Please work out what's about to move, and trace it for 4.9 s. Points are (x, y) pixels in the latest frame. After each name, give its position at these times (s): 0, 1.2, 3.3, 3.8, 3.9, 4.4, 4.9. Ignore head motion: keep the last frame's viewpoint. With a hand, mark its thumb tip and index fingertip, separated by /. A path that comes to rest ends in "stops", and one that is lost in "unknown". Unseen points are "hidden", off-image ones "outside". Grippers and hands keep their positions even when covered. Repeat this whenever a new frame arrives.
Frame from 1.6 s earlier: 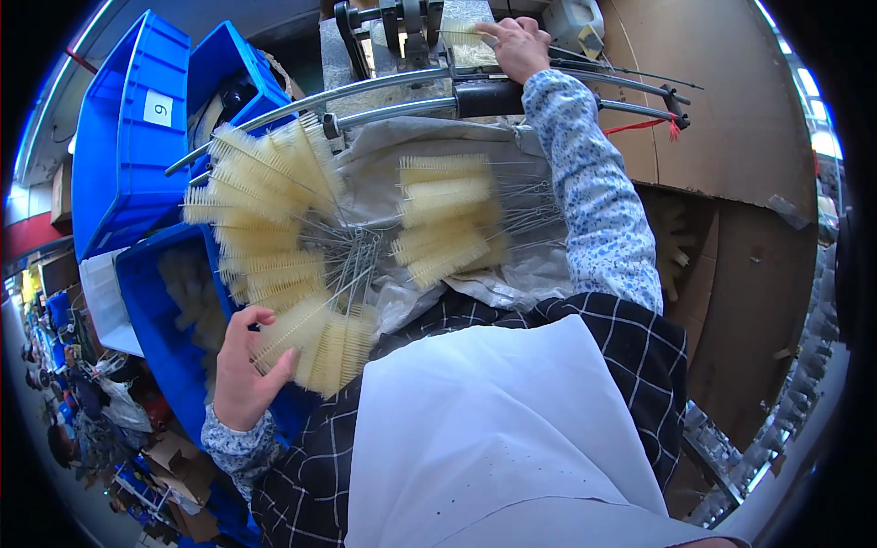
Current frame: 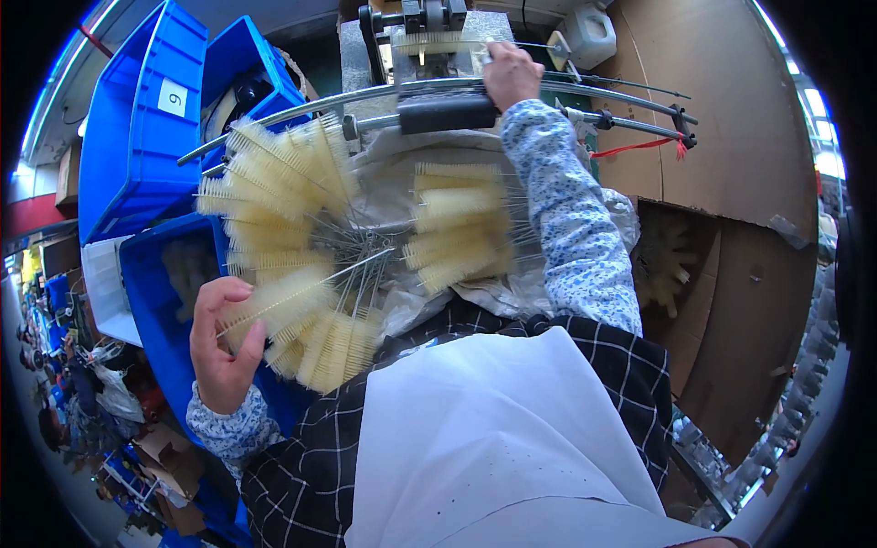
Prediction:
sliding carriage with black grip: (447, 112) (507, 111) (437, 114) (471, 110) (506, 110) (516, 114) (516, 114)
cream bottle brush: (438, 42) (447, 253) (447, 253) (447, 253) (447, 253) (447, 253) hidden
cream bottle brush: (278, 304) (495, 60) (428, 44) (460, 43) (490, 43) (530, 78) (456, 257)
cream bottle brush: hidden hidden (269, 310) (287, 293) (284, 288) (337, 260) (457, 81)
left hand: (257, 328)/(240, 294) (335, 365)/(315, 319) (230, 356)/(212, 339) (238, 345)/(224, 327) (234, 344)/(220, 325) (269, 308)/(268, 277) (337, 324)/(314, 283)
right hand: (490, 63)/(489, 48) (511, 80)/(494, 65) (478, 61)/(479, 52) (510, 61)/(508, 49) (531, 60)/(529, 48) (598, 102)/(582, 88) (491, 112)/(477, 88)

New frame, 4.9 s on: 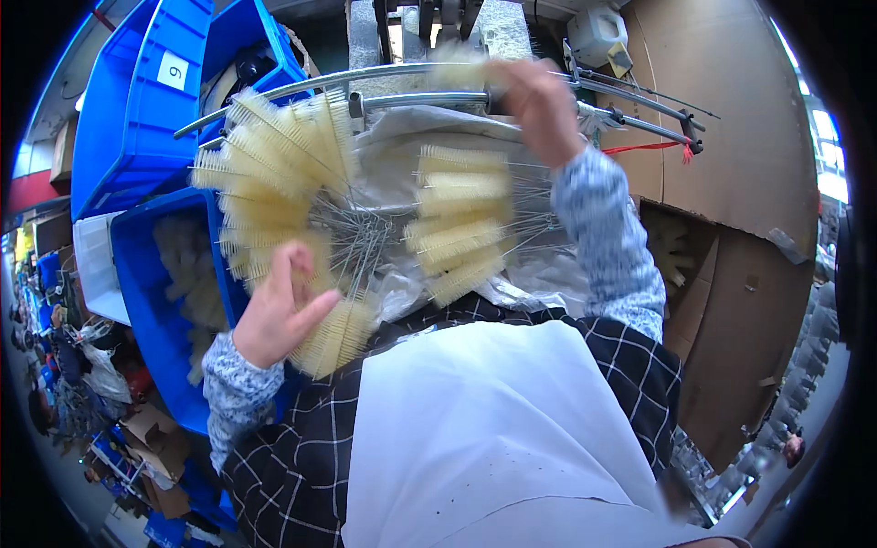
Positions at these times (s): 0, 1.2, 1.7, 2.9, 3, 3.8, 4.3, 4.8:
sliding carriage with black grip: (528, 104) (529, 102) (480, 99) (521, 101) stops
cream bottle brush: (469, 66) (516, 33) (476, 28) (545, 37) (550, 57) (464, 229) stops
cream bottle brush: hidden (272, 273) (241, 308) (304, 262) (322, 259) (506, 40) (503, 30) (510, 30)
cream bottle brush: hidden hidden hidden hidden hidden (292, 283) (264, 283) (227, 277)
left hand: (333, 309)/(311, 265) (222, 316)/(211, 283) (203, 348)/(186, 306) (266, 292)/(253, 268) (282, 286)/(271, 261) (284, 310)/(280, 269) (231, 305)/(218, 286) (177, 295)/(170, 271)
right hand: (503, 99)/(491, 74) (556, 55)/(565, 37) (517, 48)/(520, 34) (602, 61)/(594, 53) (611, 93)/(598, 81) (528, 52)/(518, 38) (517, 38)/(501, 26) (552, 53)/(560, 37)

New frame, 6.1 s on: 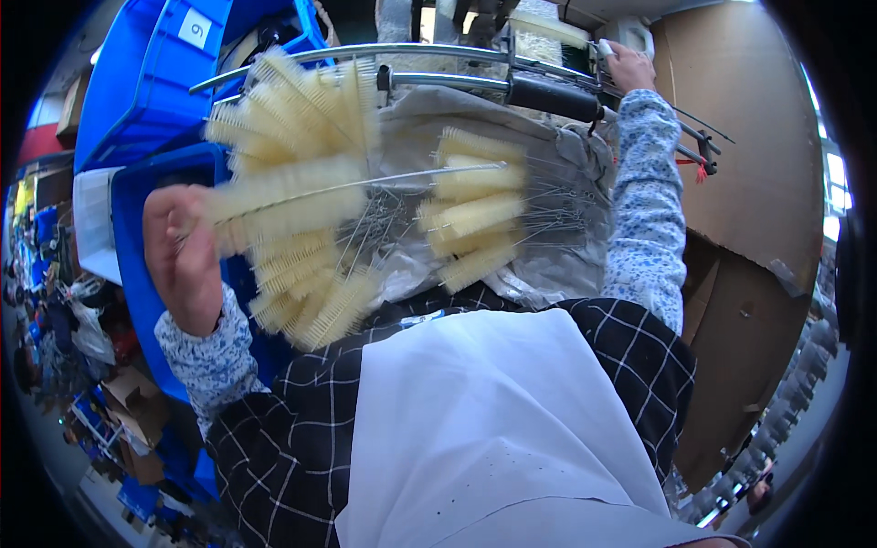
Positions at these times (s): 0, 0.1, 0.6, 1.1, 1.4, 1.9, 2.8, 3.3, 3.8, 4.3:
sliding carriage with black grip: (554, 97) (554, 96) (554, 96) (554, 96) (554, 96) (551, 93) (491, 82) (554, 95) stops
cream bottle brush: (281, 203) (300, 201) (409, 193) (538, 37) (539, 34) (537, 28) (486, 15) (551, 31) hidden hidden
cream bottle brush: hidden hidden hidden (350, 305) (350, 308) (257, 261) (244, 231) (313, 208) (412, 190) (534, 33)
left hand: (196, 229)/(191, 200) (217, 225)/(211, 198) (378, 232)/(358, 169) (344, 344)/(346, 303) (335, 353)/(345, 312) (207, 302)/(191, 278) (183, 291)/(164, 255) (229, 247)/(219, 212) (383, 202)/(382, 175) (339, 330)/(327, 294)
right hand: (607, 49)/(605, 42) (624, 61)/(618, 53) (465, 190)/(447, 151) (559, 50)/(554, 36) (559, 47)/(547, 29) (583, 59)/(592, 41) (536, 46)/(538, 34) (613, 55)/(609, 46) (459, 188)/(442, 154) (556, 47)/(551, 34)

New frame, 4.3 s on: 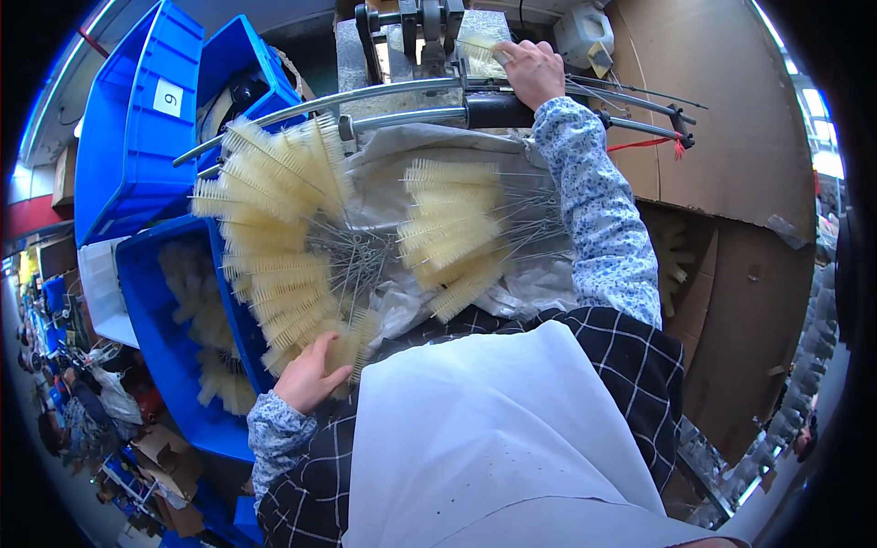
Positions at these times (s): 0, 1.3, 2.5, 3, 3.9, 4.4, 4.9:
sliding carriage with black grip: (500, 111) (509, 111) (524, 109) (516, 111) stops
cream bottle brush: (485, 48) (495, 42) (510, 43) (478, 138) hidden hidden hidden
cream bottle brush: (351, 345) (250, 299) (219, 287) (345, 227) (497, 51) (496, 53) (502, 45)
cream bottle brush: hidden hidden hidden hidden (353, 334) (358, 334) (319, 322)
left hand: (348, 370)/(332, 337) (233, 323)/(217, 294) (164, 321)/(149, 282) (289, 241)/(278, 208) (353, 382)/(339, 342) (360, 372)/(344, 329) (303, 356)/(292, 313)
right hand: (509, 58)/(501, 46) (540, 60)/(546, 43) (552, 52)/(553, 43) (558, 132)/(541, 107) (526, 64)/(517, 51) (521, 61)/(511, 49) (549, 64)/(557, 43)

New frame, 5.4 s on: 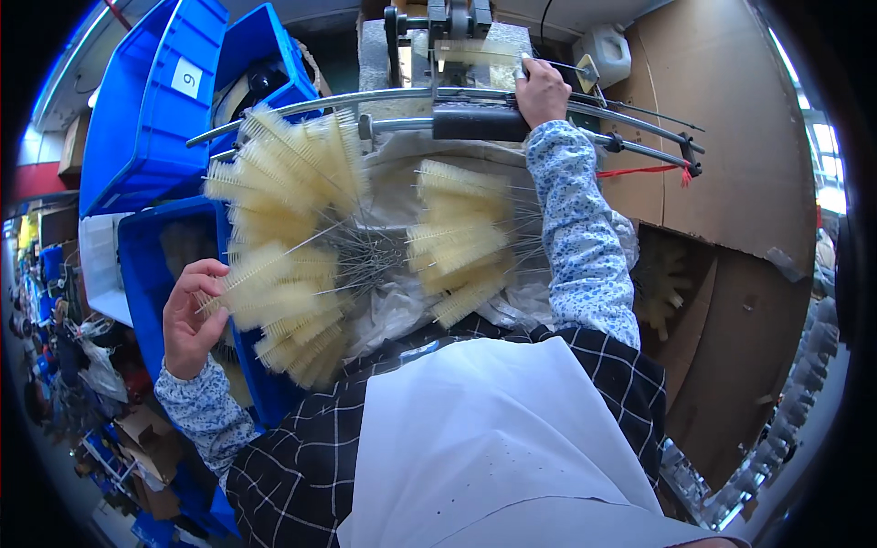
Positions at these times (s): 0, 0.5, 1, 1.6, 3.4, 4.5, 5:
sliding carriage with black grip: (480, 125) (442, 124) (538, 124) (534, 130) (532, 128) (511, 125) (528, 127)
cream bottle brush: (476, 52) (440, 50) (530, 57) hidden hidden hidden hidden
cream bottle brush: (251, 281) (265, 277) (268, 270) (408, 227) (520, 59) (503, 56) (546, 68)
cream bottle brush: hidden hidden hidden hidden (230, 283) (197, 266) (271, 198)
left hand: (224, 314)/(218, 294) (216, 300)/(213, 282) (189, 287)/(176, 254) (378, 242)/(377, 197) (183, 316)/(162, 287) (143, 304)/(125, 281) (200, 209)/(199, 167)
right hand: (519, 75)/(522, 62) (496, 73)/(494, 62) (585, 67)/(586, 61) (436, 239)/(412, 200) (561, 83)/(568, 65) (548, 80)/(547, 65) (607, 96)/(598, 86)

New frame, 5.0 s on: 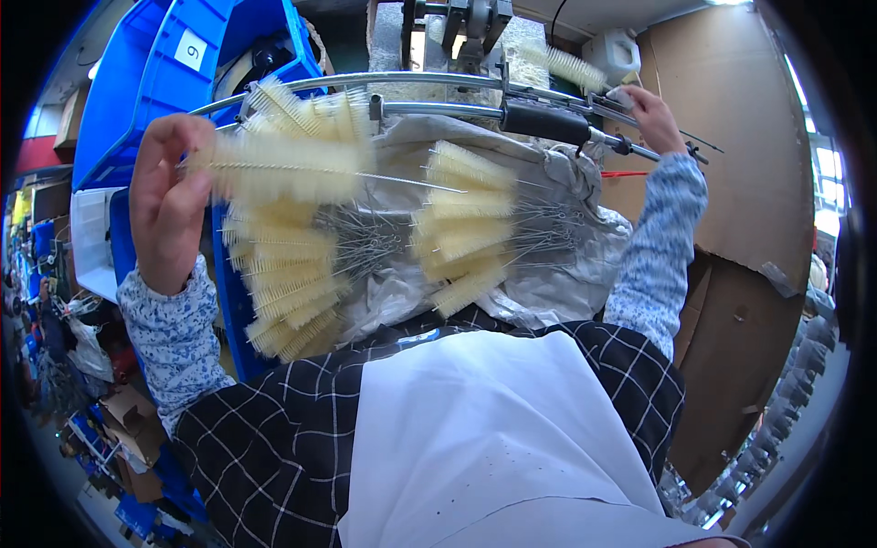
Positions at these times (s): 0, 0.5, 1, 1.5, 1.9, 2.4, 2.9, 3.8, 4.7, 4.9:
sliding carriage with black grip: (545, 121) (545, 121) (545, 121) (545, 121) (545, 121) (517, 116) (439, 107) (548, 123) stops
cream bottle brush: (565, 66) (466, 186) (466, 186) (466, 186) (466, 186) (466, 186) (466, 186) (466, 186) hidden hidden
cream bottle brush: (281, 167) (482, 76) (524, 61) (526, 59) (533, 53) (508, 47) (442, 36) (559, 69) (459, 180) (459, 180)
cream bottle brush: hidden hidden (277, 161) (246, 163) (254, 157) (206, 174) (229, 159) (429, 123) (526, 59) (525, 58)
cream bottle brush: hidden hidden (308, 109) (308, 109) (308, 109) (308, 109) (308, 109) hidden (284, 127) (290, 129)
left hand: (201, 173)/(205, 127) (342, 138)/(347, 84) (250, 165)/(264, 130) (200, 177)/(220, 129) (198, 180)/(219, 129) (149, 199)/(157, 146) (165, 187)/(177, 130) (393, 101)/(395, 69) (266, 122)/(268, 100) (262, 124)/(267, 103)
right hand: (622, 100)/(614, 90) (518, 102)/(509, 83) (544, 71)/(535, 58) (546, 70)/(539, 56) (559, 71)/(564, 45) (557, 76)/(561, 60) (491, 61)/(492, 51) (617, 116)/(609, 103) (551, 72)/(540, 61) (550, 71)/(538, 58)

